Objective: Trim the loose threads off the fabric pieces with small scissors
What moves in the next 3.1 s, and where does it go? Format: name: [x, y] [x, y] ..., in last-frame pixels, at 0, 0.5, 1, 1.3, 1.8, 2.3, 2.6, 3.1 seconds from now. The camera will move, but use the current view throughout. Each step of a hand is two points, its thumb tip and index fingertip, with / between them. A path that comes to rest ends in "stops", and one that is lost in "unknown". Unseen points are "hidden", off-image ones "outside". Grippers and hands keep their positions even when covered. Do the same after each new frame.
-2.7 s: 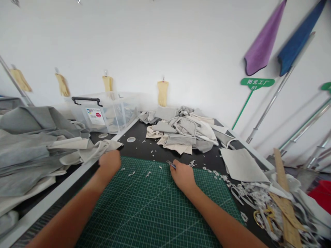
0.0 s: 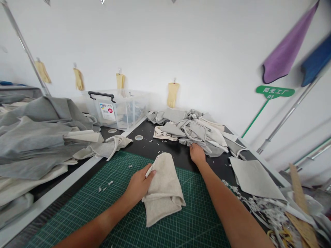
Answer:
small blue thread scissors: hidden hidden [201, 192] [198, 210] [201, 213] [243, 180] [232, 197] [209, 225]
cream fabric piece: [163, 188] [164, 189] [163, 189] [177, 213] [187, 224] [187, 215] [176, 215] [178, 216]
left hand: [154, 170]/[155, 168] [155, 170]/[156, 168] [156, 169]/[157, 164] [175, 185]/[180, 187] [191, 216]/[202, 214] [155, 175]/[153, 183] [141, 176]/[144, 169] outside/[176, 226]
right hand: [191, 145]/[192, 148] [193, 147]/[193, 149] [193, 186]/[198, 197] [183, 201]/[184, 204] [184, 204]/[185, 209] [225, 181]/[231, 191] [224, 203]/[230, 207] [205, 235]/[202, 228]

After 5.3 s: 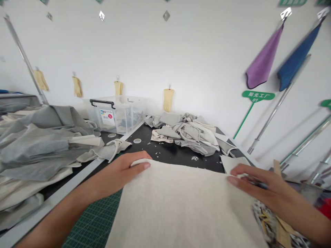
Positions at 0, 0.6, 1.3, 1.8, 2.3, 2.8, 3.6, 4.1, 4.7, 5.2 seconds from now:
cream fabric piece: [184, 212] [167, 208] [168, 207] [170, 205] [169, 203] stops
left hand: [147, 168]/[149, 174] [149, 166]/[152, 164] [190, 172]/[190, 171] [193, 171]/[194, 168] [193, 170]/[194, 170] [193, 169]/[194, 169] [192, 168]/[194, 169] [191, 167]/[194, 168] [190, 167]/[194, 164] [191, 167]/[192, 166]

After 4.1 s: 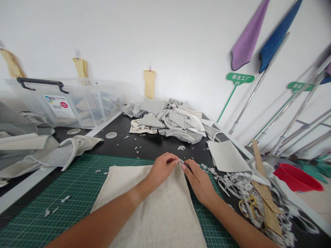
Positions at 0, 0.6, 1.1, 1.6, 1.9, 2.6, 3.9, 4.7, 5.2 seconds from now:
left hand: [177, 161]/[180, 161] [176, 161]/[180, 156] [177, 161]/[178, 159] [176, 162]/[177, 159] [176, 162]/[177, 159] [176, 162]/[176, 159] [177, 163]/[169, 163] [177, 164]/[170, 163] [164, 170]/[168, 165]
right hand: [186, 166]/[183, 169] [185, 167]/[184, 170] [184, 167]/[185, 173] [184, 167]/[185, 173] [184, 167]/[186, 173] [185, 167]/[186, 174] [185, 167]/[187, 175] [184, 168]/[184, 171] [188, 168]/[188, 172]

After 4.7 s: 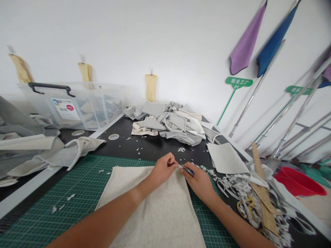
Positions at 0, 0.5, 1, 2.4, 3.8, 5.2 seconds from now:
small blue thread scissors: [188, 171] [191, 170] [191, 167] [133, 165] [133, 168] [135, 164]
cream fabric piece: [152, 211] [155, 211] [154, 214] [146, 213] [148, 205] [147, 209]
left hand: [177, 165]/[171, 164] [165, 171]/[168, 166] [127, 175]/[127, 173] [120, 171]/[124, 162] [124, 168]/[127, 167] [123, 165]/[126, 167]
right hand: [184, 169]/[184, 172] [187, 169]/[188, 172] [190, 168]/[190, 171] [130, 166]/[127, 166] [130, 166]/[129, 167] [132, 165]/[131, 163]

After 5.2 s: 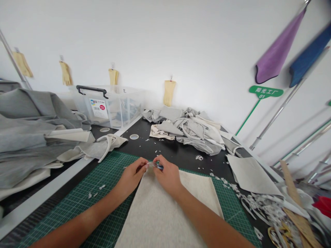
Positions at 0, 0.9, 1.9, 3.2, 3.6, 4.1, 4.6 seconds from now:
small blue thread scissors: [158, 166] [153, 163] [155, 167] hidden [158, 165] [158, 167] [166, 167]
cream fabric piece: [171, 214] [167, 215] [168, 217] [168, 218] [168, 219] [167, 229] outside
left hand: [148, 165]/[150, 167] [148, 165]/[149, 168] [147, 166]/[148, 170] [147, 167]/[149, 170] [147, 166]/[150, 169] [149, 168]/[151, 169] [152, 180]/[147, 184]
right hand: [156, 166]/[155, 164] [155, 164]/[151, 165] [153, 167]/[153, 171] [153, 166]/[154, 173] [154, 164]/[155, 168] [154, 167]/[154, 169] [162, 167]/[162, 168]

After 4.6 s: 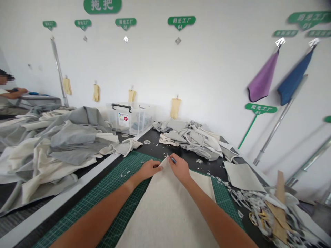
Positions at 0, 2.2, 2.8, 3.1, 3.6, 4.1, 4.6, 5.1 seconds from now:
small blue thread scissors: [172, 159] [223, 195] [157, 181] [159, 182] [161, 182] [156, 180] hidden hidden
cream fabric piece: [171, 214] [183, 236] outside outside outside outside stops
left hand: [163, 168]/[159, 171] [155, 177]/[152, 176] [151, 182]/[150, 183] [152, 184]/[151, 181] [151, 179]/[152, 179] stops
right hand: [170, 158]/[170, 160] [216, 196]/[215, 199] [153, 180]/[154, 175] [154, 182]/[154, 184] [156, 182]/[156, 185] stops

